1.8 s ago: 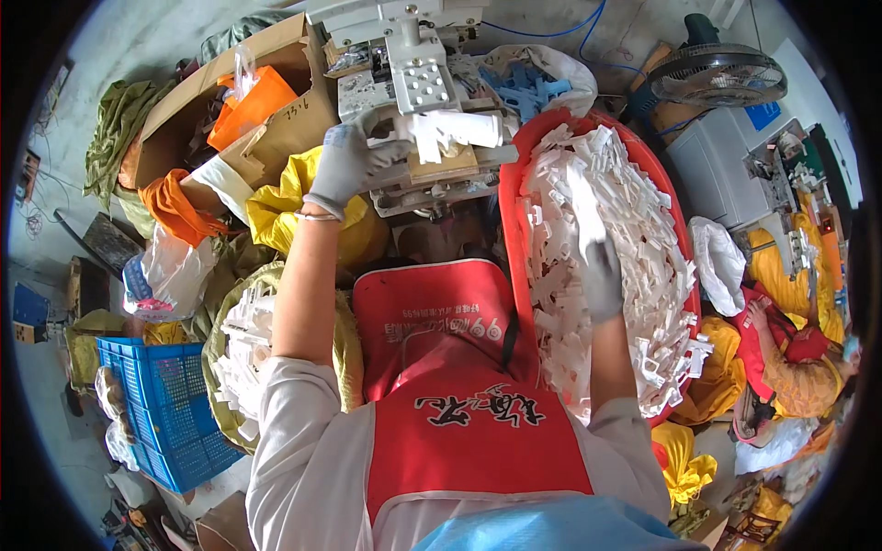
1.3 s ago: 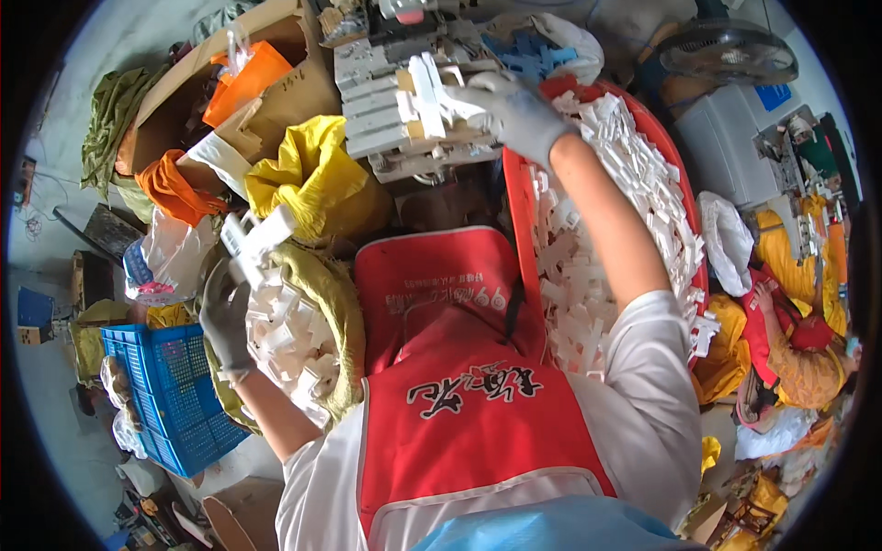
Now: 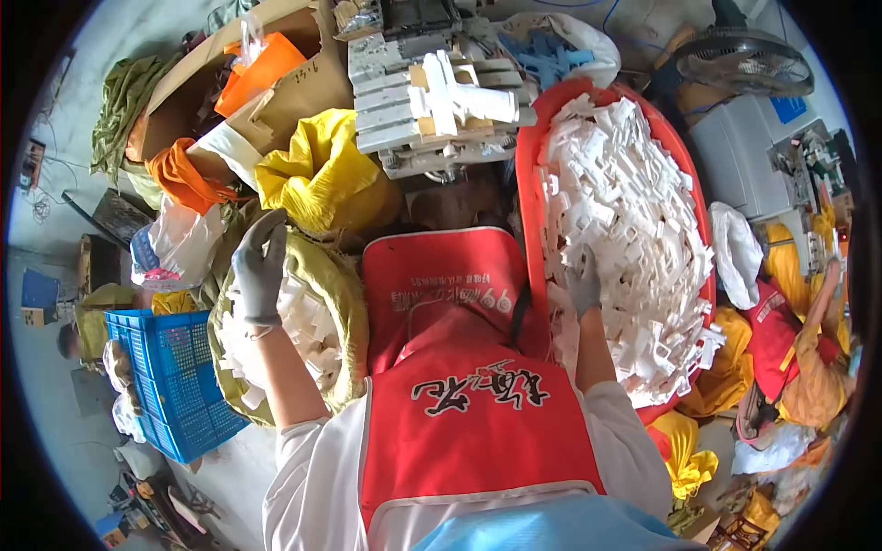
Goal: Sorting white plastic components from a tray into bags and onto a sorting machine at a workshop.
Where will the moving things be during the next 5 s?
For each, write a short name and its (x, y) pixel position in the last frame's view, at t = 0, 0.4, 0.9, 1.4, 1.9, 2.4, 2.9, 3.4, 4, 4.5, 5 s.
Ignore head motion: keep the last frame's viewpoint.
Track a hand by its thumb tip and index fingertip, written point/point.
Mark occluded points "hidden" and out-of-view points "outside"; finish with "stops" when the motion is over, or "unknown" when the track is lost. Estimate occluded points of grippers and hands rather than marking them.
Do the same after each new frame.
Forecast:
white plastic toy gun shell: (460, 98) (460, 98) (460, 98) (463, 98) (267, 209) hidden hidden hidden hidden hidden hidden
white plastic toy gun shell: hidden (563, 260) (575, 245) (602, 189) (453, 89) (463, 96) stops
white plastic toy gun shell: hidden hidden hidden hidden hidden hidden hidden hidden hidden (575, 241) (624, 192)
olive-green woven sack of white parts: (289, 328) (289, 328) (289, 328) (289, 328) (289, 328) (276, 342) (283, 335) (247, 323) (274, 307) stops
left hand: (278, 229)/(278, 214) (350, 153)/(352, 137) (389, 128)/(391, 95) (425, 114)/(423, 86) (257, 251)/(243, 233) (219, 368)/(215, 362) (223, 303)/(223, 304) (167, 284)/(167, 283) (152, 299)/(155, 296) (222, 225)/(223, 213) (424, 112)/(421, 87)
right hand: (570, 267)/(584, 246) (565, 285)/(568, 266) (574, 273)/(580, 251) (606, 221)/(609, 198) (491, 107)/(468, 80) (391, 212)/(363, 190) (302, 245)/(309, 235) (284, 197)/(291, 194) (575, 230)/(577, 219) (581, 260)/(583, 240) (622, 216)/(619, 199)

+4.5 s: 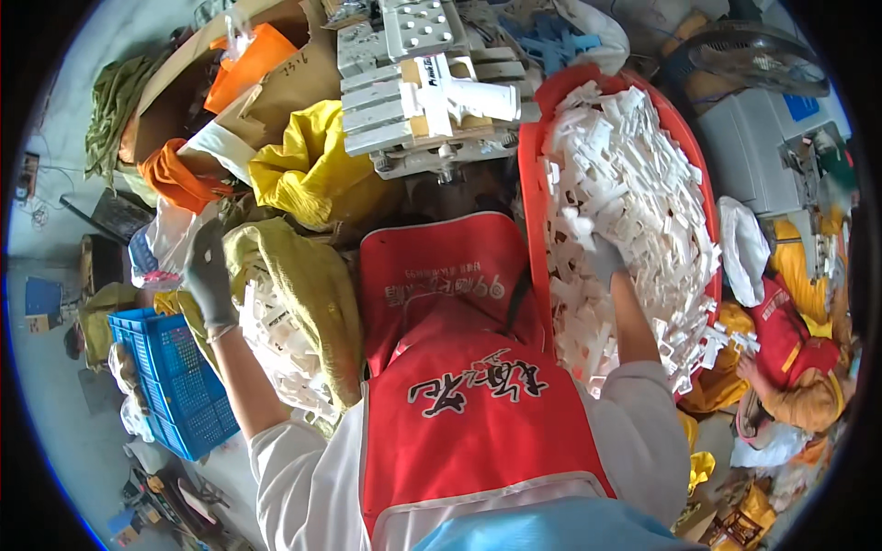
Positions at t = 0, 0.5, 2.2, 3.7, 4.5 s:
white plastic toy gun shell: (579, 229) (630, 183) (452, 86) (454, 92) (234, 229)
white plastic toy gun shell: hidden hidden hidden (608, 176) (452, 86)
left hand: (213, 234)/(214, 221) (415, 109)/(411, 81) (209, 356)/(205, 348) (406, 116)/(404, 88) (232, 278)/(225, 265)
right hand: (584, 251)/(587, 230) (628, 214)/(625, 195) (632, 221)/(633, 208) (622, 205)/(608, 187) (517, 105)/(505, 66)

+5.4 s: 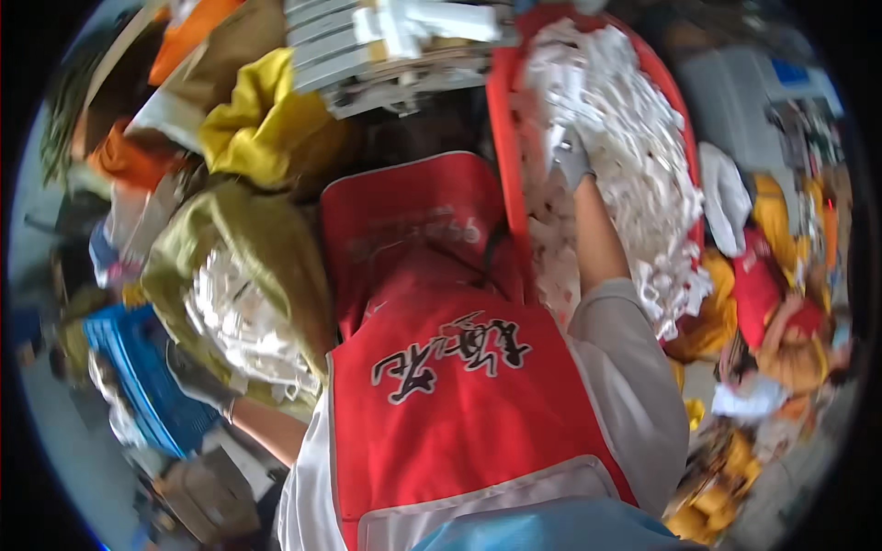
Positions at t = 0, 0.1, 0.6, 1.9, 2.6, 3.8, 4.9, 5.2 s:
white plastic toy gun shell: (420, 21) (420, 21) (420, 21) (221, 119) hidden hidden hidden hidden
white plastic toy gun shell: (557, 131) (574, 162) (588, 174) (452, 21) (424, 10) (449, 31) hidden hidden
white plastic toy gun shell: hidden hidden hidden hidden hidden (614, 152) (450, 14) (450, 14)
left hand: (177, 337)/(170, 328) (168, 296)/(160, 286) (176, 256)/(166, 241) (203, 175)/(187, 159) (176, 288)/(169, 280) (396, 35)/(388, 1) (170, 294)/(162, 285) (166, 296)/(161, 285)
right hand: (570, 149)/(576, 132) (588, 168)/(600, 150) (602, 200)/(609, 179) (493, 40)/(464, 3) (606, 180)/(606, 167) (629, 194)/(634, 174) (596, 154)/(596, 146) (571, 163)/(579, 164)

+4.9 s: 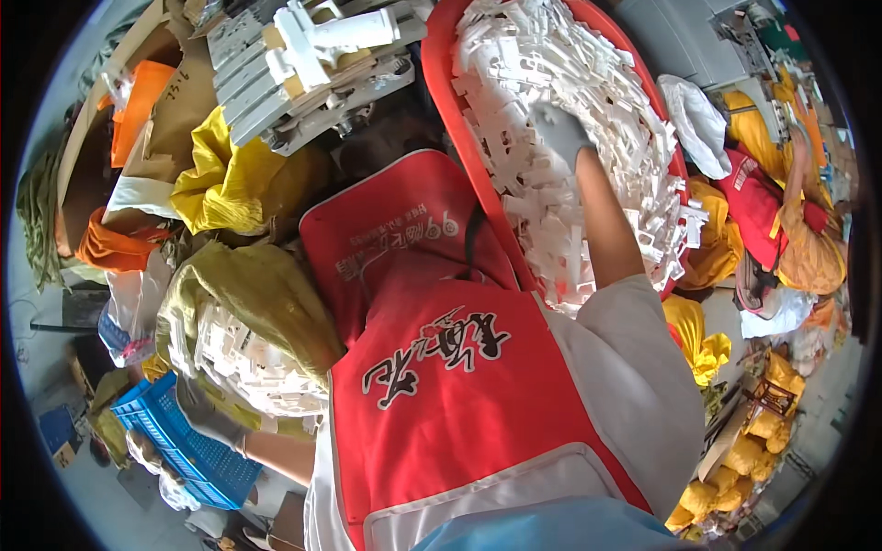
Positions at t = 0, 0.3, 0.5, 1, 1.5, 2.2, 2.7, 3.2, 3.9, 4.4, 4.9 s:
white plastic toy gun shell: (324, 41) (324, 41) (324, 41) (324, 41) (324, 41) (258, 70) (180, 281) (188, 370) hidden hidden hidden
white plastic toy gun shell: hidden hidden hidden (524, 166) (538, 120) (415, 11) (323, 48) stops
white plastic toy gun shell: hidden hidden hidden hidden hidden hidden hidden hidden (528, 145) (531, 139) (525, 127)
left hand: (189, 383)/(180, 378) (186, 386)/(178, 378) (185, 372)/(177, 362) (188, 309)/(181, 299) (292, 96)/(265, 62) (236, 116)/(216, 99) (190, 325)/(178, 316) (205, 398)/(196, 396) (174, 277)/(164, 267) (231, 138)/(224, 119) (295, 86)/(272, 53)
right hand: (532, 114)/(530, 106) (515, 130)/(524, 128) (505, 115)/(512, 105) (534, 169)/(525, 171) (557, 140)/(543, 125) (460, 42)/(453, 9) (426, 37)/(412, 7) (498, 156)/(490, 136) (550, 168)/(547, 145) (550, 169)/(552, 149) (554, 159)/(554, 135)

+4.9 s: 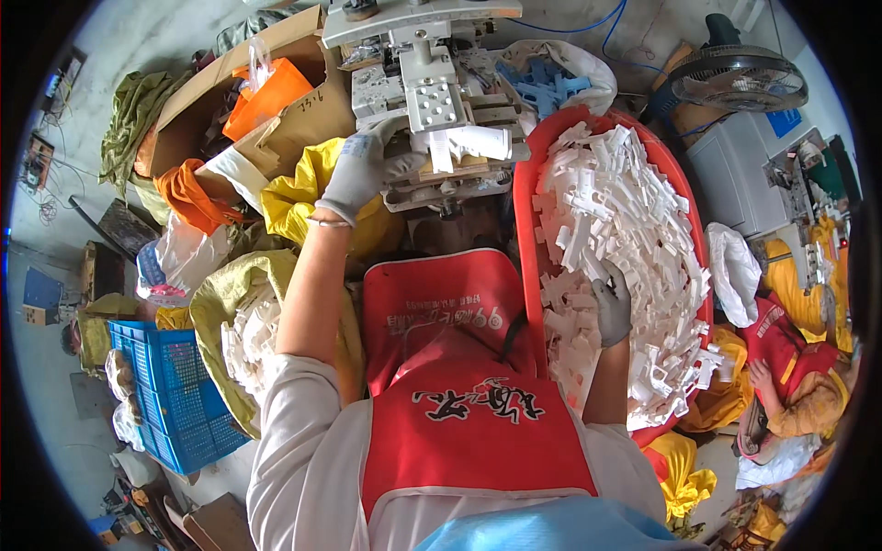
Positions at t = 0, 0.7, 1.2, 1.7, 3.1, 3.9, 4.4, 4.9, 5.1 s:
white plastic toy gun shell: (460, 143) (305, 207) hidden hidden hidden hidden hidden hidden hidden
white plastic toy gun shell: (580, 249) (455, 132) (460, 139) (460, 139) (460, 139) (329, 199) (258, 276) (214, 352) (218, 359)
white plastic toy gun shell: hidden hidden hidden hidden (578, 257) (457, 129) stops
left hand: (422, 156)/(412, 120) (289, 241)/(275, 221) (216, 330)/(211, 320) (218, 322)/(215, 310) (400, 164)/(391, 129) (310, 235)/(297, 216) (247, 315)/(241, 303) (219, 388)/(209, 382) (218, 389)/(207, 385)
right hand: (596, 283)/(602, 262) (507, 153)/(490, 124) (593, 241)/(594, 232) (569, 250)/(565, 239) (584, 284)/(580, 268) (498, 154)/(480, 125) (565, 223)/(567, 214) (564, 205)/(570, 181) (567, 217)/(573, 196)

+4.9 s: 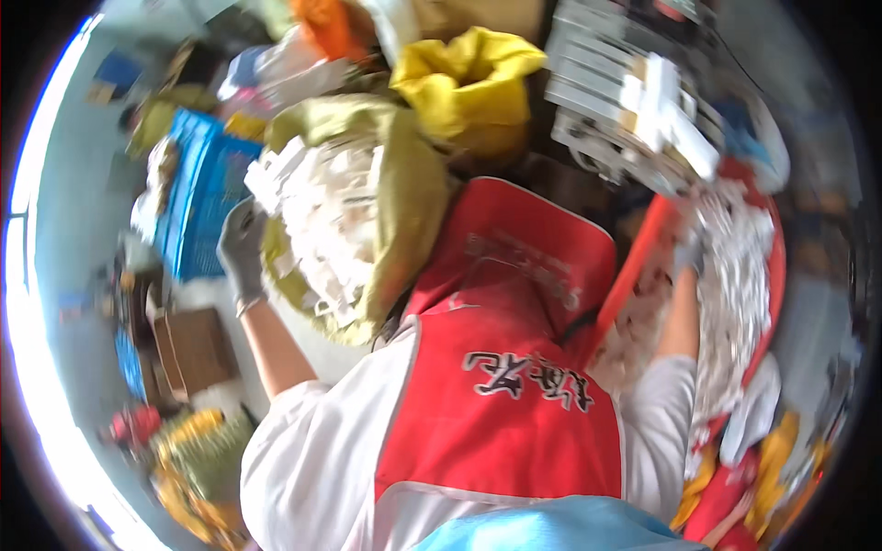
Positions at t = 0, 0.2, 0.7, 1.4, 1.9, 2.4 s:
white plastic toy gun shell: (668, 114) (668, 114) (668, 114) (668, 114) (606, 70) (400, 102)
white plastic toy gun shell: hidden hidden hidden (674, 290) (714, 178) (662, 109)
left hand: (258, 214)/(250, 203) (256, 214)/(247, 205) (392, 97)/(395, 83) (605, 102)/(618, 69) (546, 75)/(544, 49) (363, 137)/(360, 117)
right hand: (679, 238)/(698, 222) (676, 250)/(692, 237) (639, 357)/(654, 342) (669, 335)/(681, 322) (727, 243)/(733, 220) (695, 152)/(692, 123)

